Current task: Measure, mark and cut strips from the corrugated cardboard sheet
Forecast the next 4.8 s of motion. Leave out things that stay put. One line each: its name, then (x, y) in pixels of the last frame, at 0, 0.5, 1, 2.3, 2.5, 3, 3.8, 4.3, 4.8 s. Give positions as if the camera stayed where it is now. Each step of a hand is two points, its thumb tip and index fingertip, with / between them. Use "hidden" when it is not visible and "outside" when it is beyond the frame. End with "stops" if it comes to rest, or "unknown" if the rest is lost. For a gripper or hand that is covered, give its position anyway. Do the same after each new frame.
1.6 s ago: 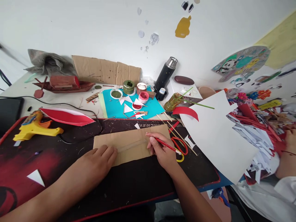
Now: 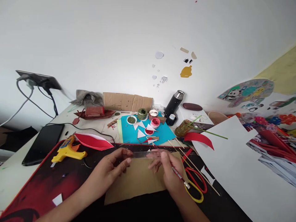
clear plastic ruler: (141, 155) (135, 157) (135, 171) (131, 170) (129, 172) (130, 170) (125, 170) (129, 170) (130, 170)
red pencil: (173, 168) (173, 162) (185, 171) (152, 183) (150, 184) (151, 181) (149, 179) (153, 181) (153, 179)
left hand: (133, 157)/(133, 155) (117, 157)/(116, 161) (116, 171)/(117, 173) (109, 194)/(128, 180) (109, 196)/(126, 182) (119, 195)/(125, 180) (116, 190)/(119, 173) (125, 194)/(127, 176) (127, 194)/(128, 175)
right hand: (161, 150)/(150, 151) (163, 146)/(152, 151) (171, 153)/(166, 153) (138, 176)/(136, 173) (137, 178)/(134, 176) (139, 174)/(135, 172) (139, 172)/(133, 169) (142, 170)/(136, 168) (142, 170)/(136, 167)

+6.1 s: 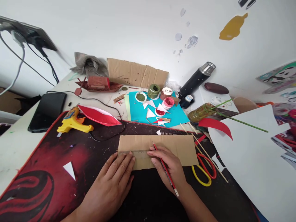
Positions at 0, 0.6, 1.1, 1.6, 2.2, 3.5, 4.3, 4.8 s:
corrugated cardboard sheet: (156, 150) (157, 155) (157, 156) (159, 161) (160, 147) (165, 136) stops
clear plastic ruler: (140, 154) (140, 167) (137, 163) (139, 169) (145, 161) (156, 160) (152, 176) (149, 175)
red pencil: (166, 170) (165, 174) (164, 186) (169, 191) (171, 185) (176, 175) (177, 174) (179, 171)
left hand: (134, 175)/(136, 159) (128, 193)/(136, 174) (128, 180)/(131, 165) (126, 178)/(131, 164) (144, 179)/(139, 158) (140, 163)/(154, 158) (129, 172)/(143, 161) (128, 172)/(140, 162)
right hand: (152, 157)/(147, 154) (152, 160)/(146, 159) (150, 170)/(145, 170) (152, 173)/(148, 174) (156, 169)/(151, 168) (162, 161)/(157, 159) (163, 158)/(159, 157) (165, 156)/(160, 154)

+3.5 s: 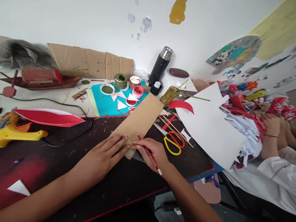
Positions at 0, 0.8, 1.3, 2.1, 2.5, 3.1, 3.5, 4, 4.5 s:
clear plastic ruler: (132, 147) (129, 162) (127, 162) (127, 162) (126, 162) (131, 171) (133, 167) (132, 161) (130, 156)
red pencil: (149, 154) (150, 152) (152, 150) stops
left hand: (116, 155)/(130, 146) (104, 166)/(119, 152) (103, 167)/(116, 153) (104, 167)/(115, 153) (104, 167)/(115, 153) (111, 172)/(121, 161) (111, 168)/(118, 160) (111, 152)/(117, 153) (109, 162)/(121, 151)
right hand: (136, 147)/(131, 146) (137, 143)/(133, 143) (139, 141)/(134, 141) stops

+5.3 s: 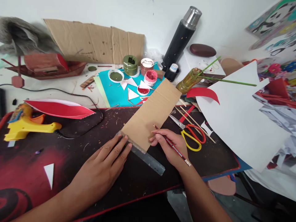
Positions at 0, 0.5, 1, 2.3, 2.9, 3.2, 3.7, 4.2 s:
red pencil: (172, 145) (172, 145) (171, 146) (163, 153) (161, 152) stops
right hand: (155, 134)/(151, 134) (155, 133)/(150, 134) (155, 135)/(150, 134) (149, 142)/(141, 151) (147, 143)/(141, 153) stops

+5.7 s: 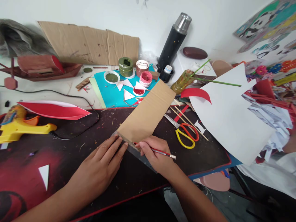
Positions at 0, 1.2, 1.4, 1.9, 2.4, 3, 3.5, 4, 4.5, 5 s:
corrugated cardboard sheet: (147, 115) (147, 115) (147, 115) (146, 118) (146, 116) (153, 122) (158, 113) (162, 110) (170, 99) (166, 99)
clear plastic ruler: (136, 153) (133, 164) (128, 166) stops
red pencil: (155, 150) (161, 147) (165, 152) (161, 148) (161, 151) stops
red and white paper boat hull: (54, 110) (54, 110) (54, 110) (54, 110) (54, 110) (54, 110) (61, 111) (72, 107) (111, 137) (120, 145)
left hand: (119, 159)/(127, 144) (113, 156)/(111, 152) (117, 147)/(111, 139) (128, 134)/(117, 129) (123, 129)/(112, 126) (98, 142)/(95, 140) (40, 116)/(57, 115) (48, 124)/(73, 121) (93, 144)/(115, 145) (101, 154)/(122, 150)
right hand: (140, 141)/(135, 151) (150, 136)/(140, 145) (150, 142)/(144, 147) (163, 141)/(152, 137) (164, 139)/(156, 136) (150, 128)/(151, 134) (151, 119)/(155, 131) (158, 116)/(163, 132) (167, 107)/(168, 125) (163, 106)/(163, 121)

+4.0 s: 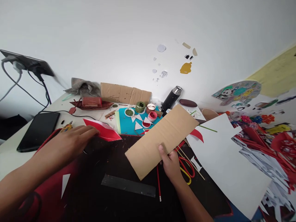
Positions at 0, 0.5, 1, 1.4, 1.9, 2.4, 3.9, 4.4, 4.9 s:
corrugated cardboard sheet: (162, 141) (168, 133) (165, 133) (165, 134) (165, 134) (169, 137) hidden hidden (136, 138)
red and white paper boat hull: (103, 130) (123, 157) (128, 165) (129, 165) (127, 164) (105, 134) (142, 171) stops
curved red paper strip: (197, 134) (197, 134) (197, 134) (197, 134) (197, 134) (197, 134) (197, 134) (193, 133) (187, 141)
left hand: (86, 140)/(99, 140) (109, 161)/(123, 165) (112, 170)/(127, 171) (113, 170)/(127, 170) (110, 169)/(126, 168) (92, 137)/(98, 136) unknown
right hand: (159, 145)/(162, 160) (165, 139)/(166, 154) (163, 138)/(162, 150) (162, 138)/(161, 151) (162, 139)/(161, 151) (169, 138)/(167, 149) (174, 140)/(161, 145) (196, 131)/(191, 137) (191, 140)/(192, 157)

